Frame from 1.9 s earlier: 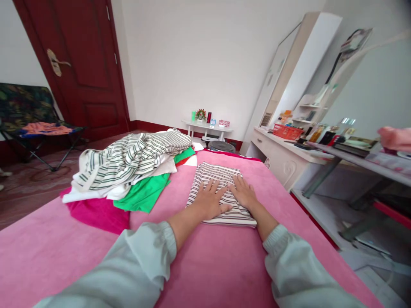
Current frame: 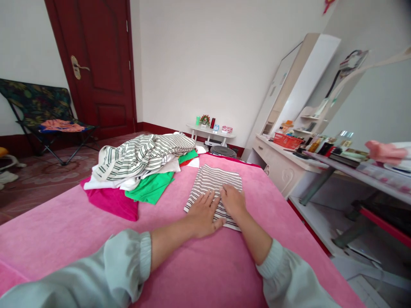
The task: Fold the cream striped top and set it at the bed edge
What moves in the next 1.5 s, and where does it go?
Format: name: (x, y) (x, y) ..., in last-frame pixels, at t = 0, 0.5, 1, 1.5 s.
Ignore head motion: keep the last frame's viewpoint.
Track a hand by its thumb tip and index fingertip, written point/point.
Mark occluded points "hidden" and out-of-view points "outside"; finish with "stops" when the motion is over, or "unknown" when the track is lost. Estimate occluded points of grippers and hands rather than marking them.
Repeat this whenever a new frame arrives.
left hand: (226, 219)/(221, 197) (203, 184)/(205, 186) (204, 169)/(204, 165) (223, 179)/(226, 175)
right hand: (222, 190)/(220, 188) (215, 192)/(215, 184) stops

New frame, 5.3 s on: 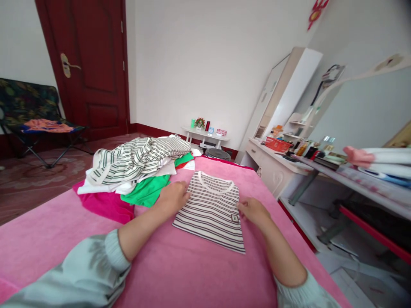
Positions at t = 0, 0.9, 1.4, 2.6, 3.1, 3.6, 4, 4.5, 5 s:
cream top with thin dark stripes: (211, 210) (217, 210) (229, 208) (255, 171) (253, 179) (249, 178) (249, 178) (248, 177) (246, 176)
left hand: (190, 192)/(187, 190) (201, 198)/(201, 198) (235, 213)/(237, 216) (201, 189)/(202, 182) stops
right hand: (239, 203)/(241, 210) (232, 204)/(225, 195) (231, 194)/(231, 204) (257, 167)/(257, 164) (262, 177)/(264, 182) (237, 177)/(238, 173) (258, 183)/(264, 183) (245, 178)/(244, 178) (239, 181)/(234, 184)

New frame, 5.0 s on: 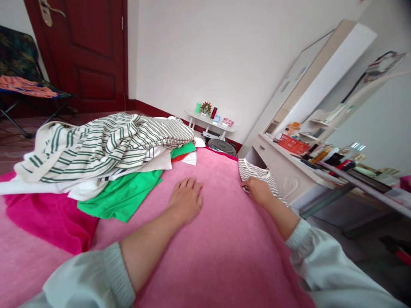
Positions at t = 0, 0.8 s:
right hand: (249, 187)/(242, 189) (240, 194)/(242, 184)

